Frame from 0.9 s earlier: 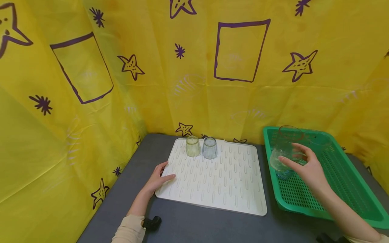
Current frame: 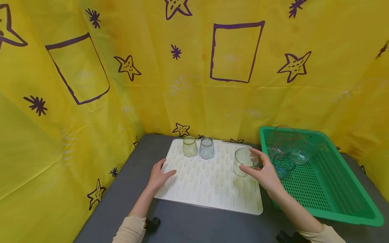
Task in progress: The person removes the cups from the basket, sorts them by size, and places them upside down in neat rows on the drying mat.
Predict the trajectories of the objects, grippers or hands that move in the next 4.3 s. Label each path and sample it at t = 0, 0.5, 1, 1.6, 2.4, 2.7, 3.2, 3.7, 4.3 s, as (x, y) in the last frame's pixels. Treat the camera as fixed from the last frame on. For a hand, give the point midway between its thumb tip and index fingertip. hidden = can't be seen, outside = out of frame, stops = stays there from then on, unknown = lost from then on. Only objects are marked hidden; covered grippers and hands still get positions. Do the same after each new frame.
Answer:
small yellow-green glass: (244, 162) (233, 166) (226, 173) (223, 176) (220, 170) (221, 172) (223, 176) (222, 179) (218, 175)
left hand: (167, 166) (199, 169) (217, 176) (220, 177) (213, 170) (214, 171) (212, 173) (211, 176) (207, 173)
right hand: (245, 157) (232, 162) (224, 170) (219, 174) (223, 175) (221, 175) (221, 178) (220, 181) (222, 177)

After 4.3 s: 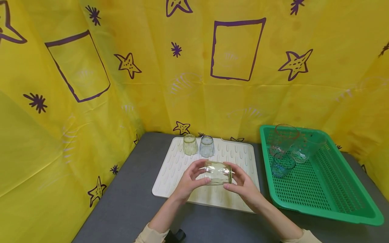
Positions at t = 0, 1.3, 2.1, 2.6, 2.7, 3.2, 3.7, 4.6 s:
small yellow-green glass: (218, 173) (221, 165) (228, 152) (228, 149) (227, 149) (225, 149) stops
left hand: (207, 171) (179, 165) (158, 167) (161, 172) stops
right hand: (222, 175) (225, 165) (228, 150) (228, 145) (227, 145) (224, 145) (223, 145) (226, 144)

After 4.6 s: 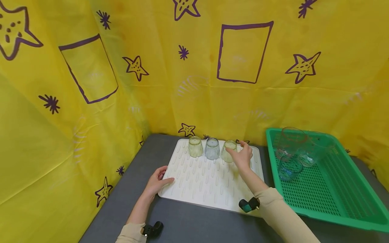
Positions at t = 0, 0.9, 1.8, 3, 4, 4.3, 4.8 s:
right hand: (232, 146) (247, 143) (284, 151) (294, 164) (294, 165) (295, 163) (295, 159)

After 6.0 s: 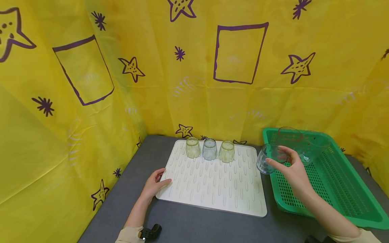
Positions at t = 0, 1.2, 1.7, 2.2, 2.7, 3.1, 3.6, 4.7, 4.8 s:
small blue glass: (270, 159) (240, 173) (232, 176) (228, 179) (226, 181) (223, 179) (223, 176) (228, 183) (228, 183)
left hand: (165, 177) (189, 173) (214, 178) (222, 179) (223, 180) (219, 178) (216, 175) (218, 179) (217, 180)
right hand: (274, 153) (238, 169) (230, 172) (226, 176) (224, 178) (230, 175) (224, 179) (226, 186) (226, 186)

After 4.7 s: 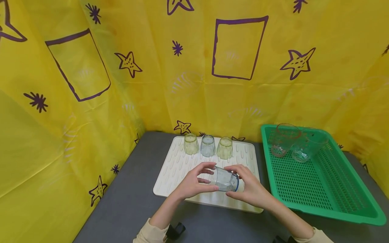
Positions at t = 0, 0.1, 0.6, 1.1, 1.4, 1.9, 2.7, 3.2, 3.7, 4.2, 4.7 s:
small blue glass: (226, 180) (225, 180) (223, 178) (222, 174) (222, 174) (224, 170) (240, 156) (244, 153) stops
left hand: (215, 176) (215, 177) (212, 176) (209, 172) (209, 172) (196, 169) (163, 168) (163, 171) stops
right hand: (224, 183) (223, 183) (225, 177) (226, 176) (226, 176) (229, 169) (241, 155) (244, 151) (245, 148) stops

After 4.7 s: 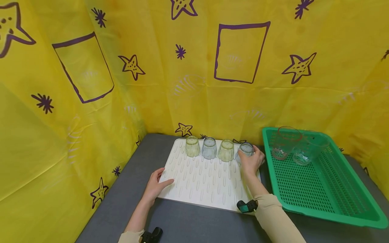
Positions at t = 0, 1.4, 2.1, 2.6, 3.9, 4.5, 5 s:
tall clear glass: (308, 148) (308, 148) (308, 148) (308, 148) (310, 148) (313, 148) (321, 146)
right hand: (245, 150) (262, 135) (303, 128) (318, 132) (319, 141) (322, 141) (328, 136)

